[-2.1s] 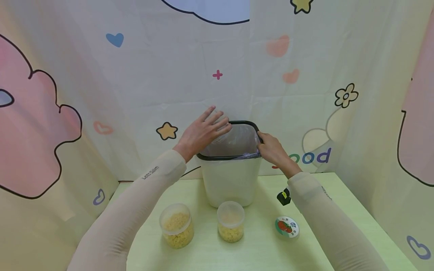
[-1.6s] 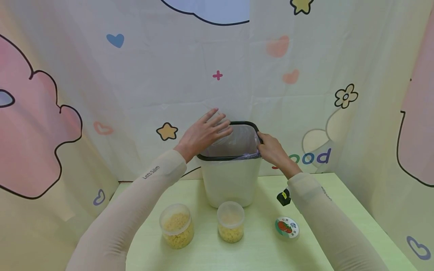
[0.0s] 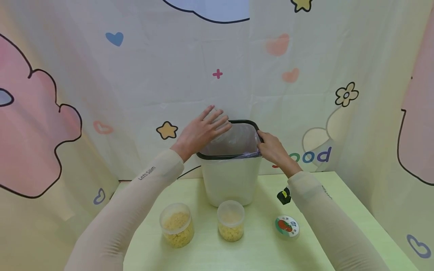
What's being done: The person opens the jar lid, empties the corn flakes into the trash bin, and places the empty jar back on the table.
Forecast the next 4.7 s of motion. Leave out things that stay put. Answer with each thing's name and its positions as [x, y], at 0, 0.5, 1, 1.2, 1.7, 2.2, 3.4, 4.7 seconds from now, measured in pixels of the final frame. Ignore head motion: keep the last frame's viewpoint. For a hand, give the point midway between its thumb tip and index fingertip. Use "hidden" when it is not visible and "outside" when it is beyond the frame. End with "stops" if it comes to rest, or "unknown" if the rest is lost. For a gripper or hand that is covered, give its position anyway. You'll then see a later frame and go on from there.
clear plastic jar: [216, 128] [214, 125] [210, 123] [210, 123] [208, 124] [207, 125] [205, 138] [220, 169]
left hand: [218, 130] [216, 128] [213, 123] [211, 122] [209, 125] [206, 126] [205, 136] [219, 166]
right hand: [258, 136] [257, 136] [256, 135] [255, 133] [254, 132] [253, 133] [250, 149] [256, 174]

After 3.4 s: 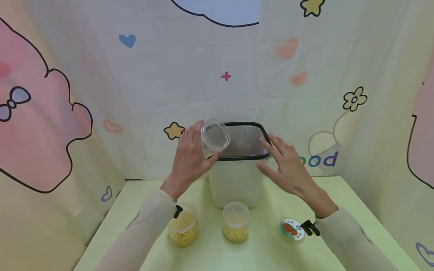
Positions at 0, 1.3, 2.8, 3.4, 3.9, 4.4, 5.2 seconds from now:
clear plastic jar: [214, 139] [227, 170] [242, 196] [253, 202] [260, 204] [268, 206] [276, 213]
left hand: [213, 137] [227, 167] [242, 191] [253, 197] [258, 199] [267, 201] [273, 207]
right hand: [258, 151] [264, 176] [273, 196] [284, 203] [296, 212] [298, 214] [299, 217]

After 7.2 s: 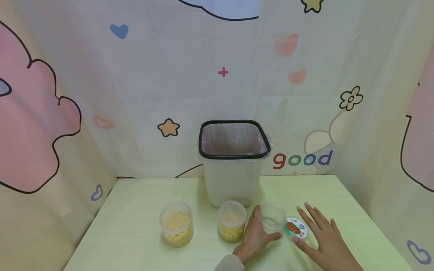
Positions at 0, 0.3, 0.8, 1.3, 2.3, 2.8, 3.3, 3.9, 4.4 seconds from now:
left hand: [267, 214] [268, 213] [271, 206] [270, 199] [261, 201] [255, 206] [245, 207] [235, 205] [232, 206]
right hand: [291, 217] [291, 217] [292, 216] [289, 213] [281, 207] unknown

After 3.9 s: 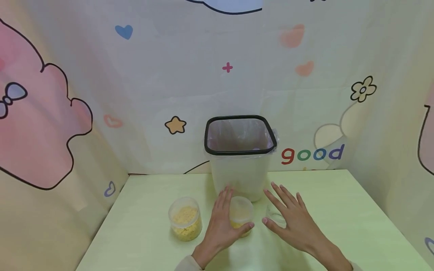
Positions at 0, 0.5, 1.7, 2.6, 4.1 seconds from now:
small clear jar of corn flakes: [240, 219] [240, 219] [239, 219] [235, 215] [232, 202]
translucent jar lid: [241, 209] [241, 209] [239, 210] [235, 205] [239, 195]
right hand: [262, 200] [262, 199] [260, 199] [259, 199] [237, 189]

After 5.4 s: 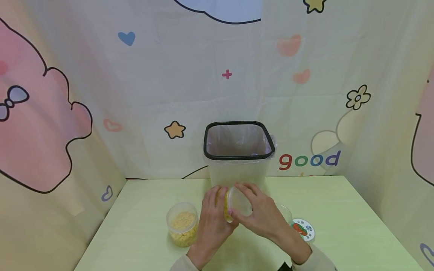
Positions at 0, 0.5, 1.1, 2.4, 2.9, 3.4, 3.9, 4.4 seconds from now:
right hand: [232, 193] [232, 197] [232, 205] [234, 191] [234, 195] [234, 200] [237, 205] [235, 202]

